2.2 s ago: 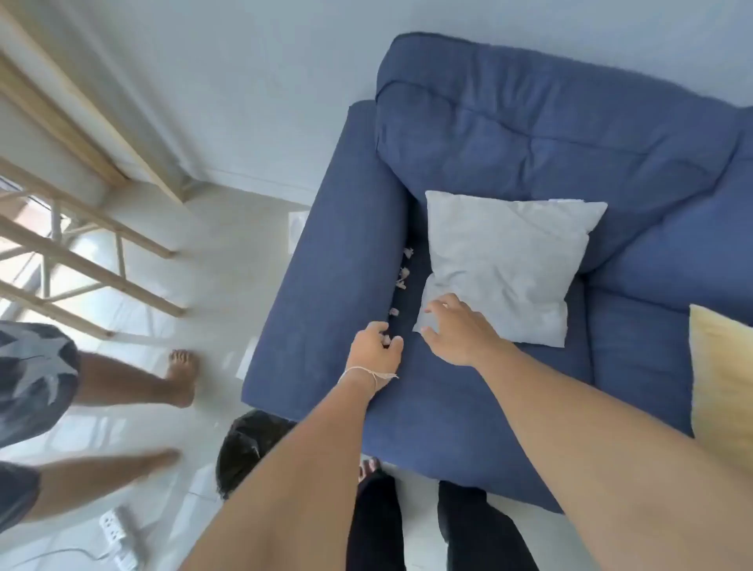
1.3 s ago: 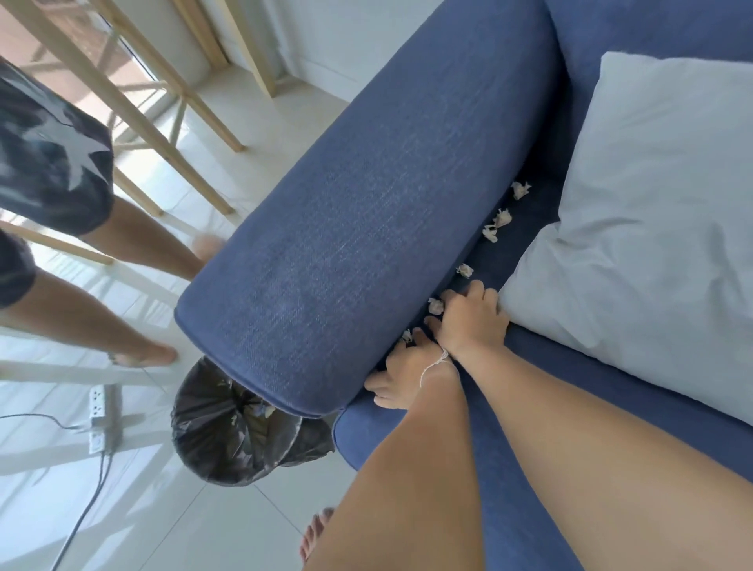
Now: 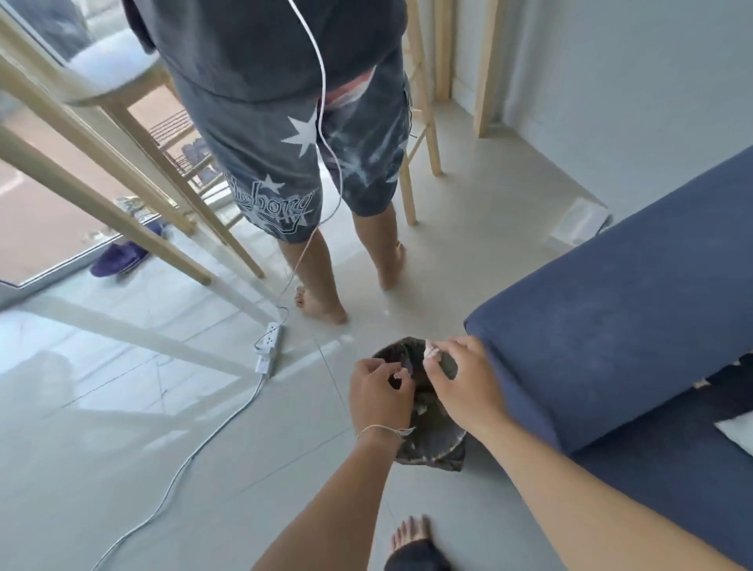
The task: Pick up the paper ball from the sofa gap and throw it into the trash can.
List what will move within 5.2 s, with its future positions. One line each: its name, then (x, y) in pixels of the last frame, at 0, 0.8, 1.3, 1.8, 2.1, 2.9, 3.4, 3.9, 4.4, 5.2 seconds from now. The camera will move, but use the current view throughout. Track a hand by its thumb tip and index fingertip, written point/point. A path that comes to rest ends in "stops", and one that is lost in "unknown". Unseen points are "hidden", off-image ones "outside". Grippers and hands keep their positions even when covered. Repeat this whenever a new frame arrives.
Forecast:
crumpled paper ball: (695, 379) (695, 379) (695, 379) (695, 379) (695, 379) outside (436, 328) (389, 376) (395, 376) hidden
crumpled paper ball: (733, 355) (733, 355) (733, 355) (733, 355) (733, 355) outside (468, 305) (419, 366) (423, 387) hidden
left hand: (405, 370)/(402, 367) (406, 376)/(402, 365) (634, 296)/(630, 280) (752, 412)/(732, 399) (719, 391)/(690, 380) outside (439, 328)/(437, 327) (397, 384)/(388, 365) (394, 381)/(391, 365) outside
right hand: (431, 354)/(429, 346) (449, 382)/(451, 357) (730, 382)/(725, 350) outside (735, 370)/(741, 362) outside (468, 305)/(466, 306) (416, 363)/(415, 362) (429, 368)/(421, 348) outside

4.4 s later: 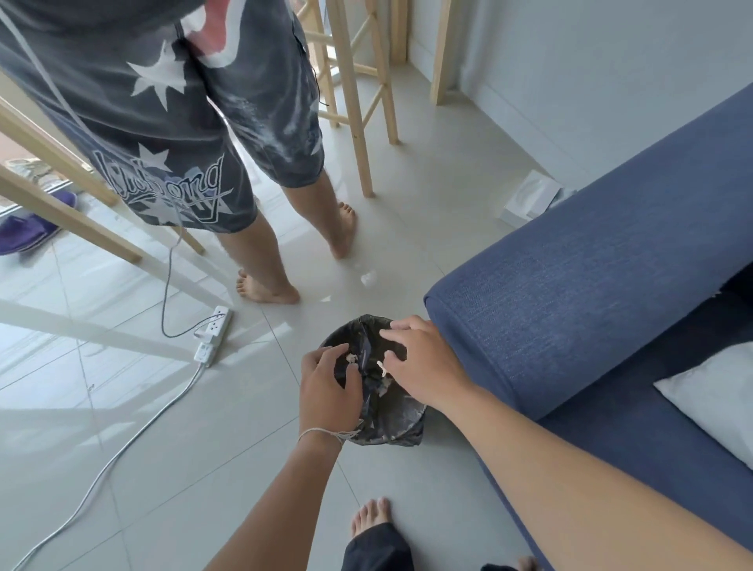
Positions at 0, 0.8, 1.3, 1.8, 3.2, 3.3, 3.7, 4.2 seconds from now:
crumpled paper ball: (684, 311) (684, 311) (684, 311) (685, 312) (385, 355) (377, 367) (353, 358) hidden
crumpled paper ball: (712, 292) (712, 292) (712, 292) (710, 291) (390, 380) (393, 384) (394, 372) hidden
left hand: (351, 364)/(348, 346) outside (707, 328)/(685, 329) (692, 308)/(686, 311) (385, 357)/(384, 347) (379, 365)/(374, 352) (346, 390)/(343, 369) (409, 372)/(393, 347)
right hand: (388, 348)/(380, 327) outside/(751, 320) (733, 295)/(730, 289) (727, 302)/(723, 305) (406, 381)/(401, 370) (401, 388)/(399, 382) (398, 392)/(404, 367) (497, 453)/(490, 423)

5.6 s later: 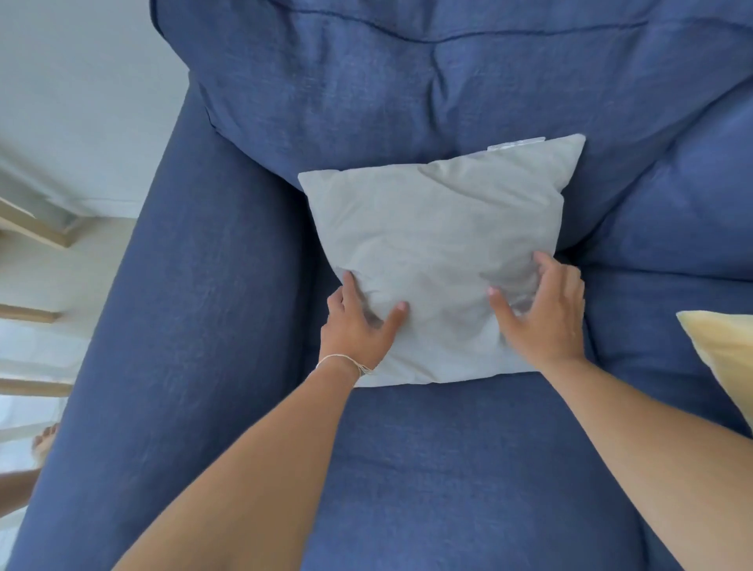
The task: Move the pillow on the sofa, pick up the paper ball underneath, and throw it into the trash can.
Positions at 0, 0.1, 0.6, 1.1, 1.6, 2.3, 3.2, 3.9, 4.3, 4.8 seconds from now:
light gray pillow: (445, 268) (445, 266) (431, 315) (422, 423) (416, 397) stops
crumpled paper ball: hidden hidden hidden (365, 247) (365, 247) (371, 253) (277, 280) outside outside hidden
crumpled paper ball: hidden hidden hidden (385, 252) (385, 252) (387, 253) (327, 267) outside outside hidden
left hand: (405, 303)/(352, 271) (412, 291)/(347, 254) (415, 321)/(344, 289) (397, 380)/(319, 368) (394, 304)/(380, 296) (371, 255)/(372, 259) (275, 278)/(287, 278) outside outside outside
right hand: (491, 290)/(533, 258) (482, 272)/(543, 228) (475, 309)/(549, 252) (460, 381)/(522, 336) (409, 301)/(419, 281) (385, 252)/(390, 252) (326, 264)/(328, 281) outside outside (10, 548)/(27, 507)

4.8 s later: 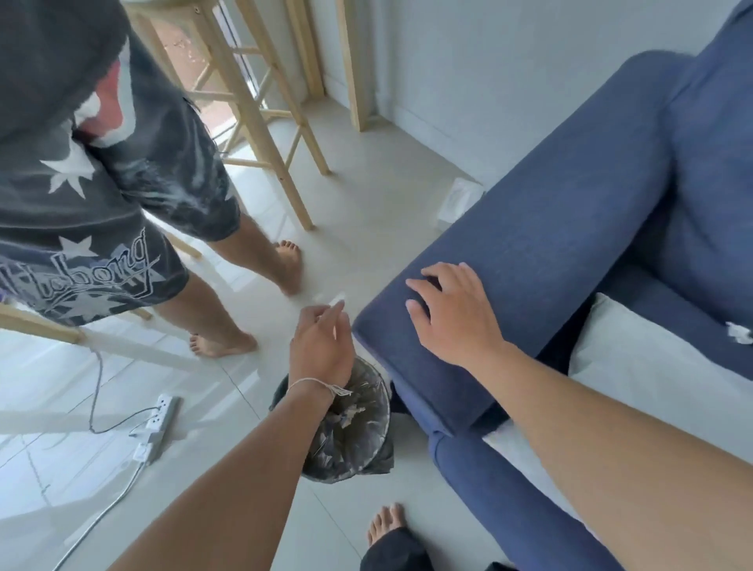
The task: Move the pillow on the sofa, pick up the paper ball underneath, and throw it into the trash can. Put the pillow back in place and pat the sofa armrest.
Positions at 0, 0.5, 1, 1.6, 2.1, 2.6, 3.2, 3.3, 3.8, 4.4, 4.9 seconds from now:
crumpled paper ball: (739, 333) (739, 333) (739, 333) (745, 340) (733, 287) (488, 298) (282, 389) (285, 396) (285, 413) hidden hidden
crumpled paper ball: outside outside outside outside outside (605, 327) (325, 372) (318, 378) (316, 417) hidden hidden
left hand: (342, 313)/(342, 303) (627, 313)/(616, 294) outside outside/(742, 343) (752, 286)/outside (500, 298)/(502, 300) (276, 386)/(277, 379) (280, 392)/(280, 379) (279, 404)/(283, 378) (466, 360)/(425, 327) (695, 387)/(644, 336)
right hand: (414, 300)/(413, 283) outside outside outside outside (596, 330)/(584, 330) (327, 379)/(327, 368) (321, 384)/(320, 371) (328, 402)/(330, 366) (639, 431)/(651, 388) outside

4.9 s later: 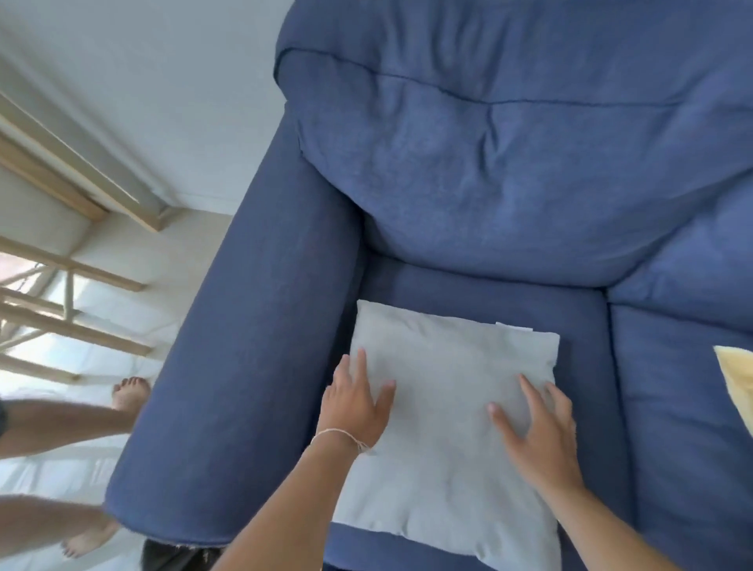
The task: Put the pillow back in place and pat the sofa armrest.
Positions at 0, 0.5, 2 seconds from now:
light gray pillow: (449, 424) (462, 316) (379, 235)
left hand: (391, 377)/(358, 347) (427, 296)/(389, 256) (245, 394)/(168, 338)
right hand: (492, 409)/(519, 380) (498, 306)/(560, 266) (255, 364)/(202, 292)

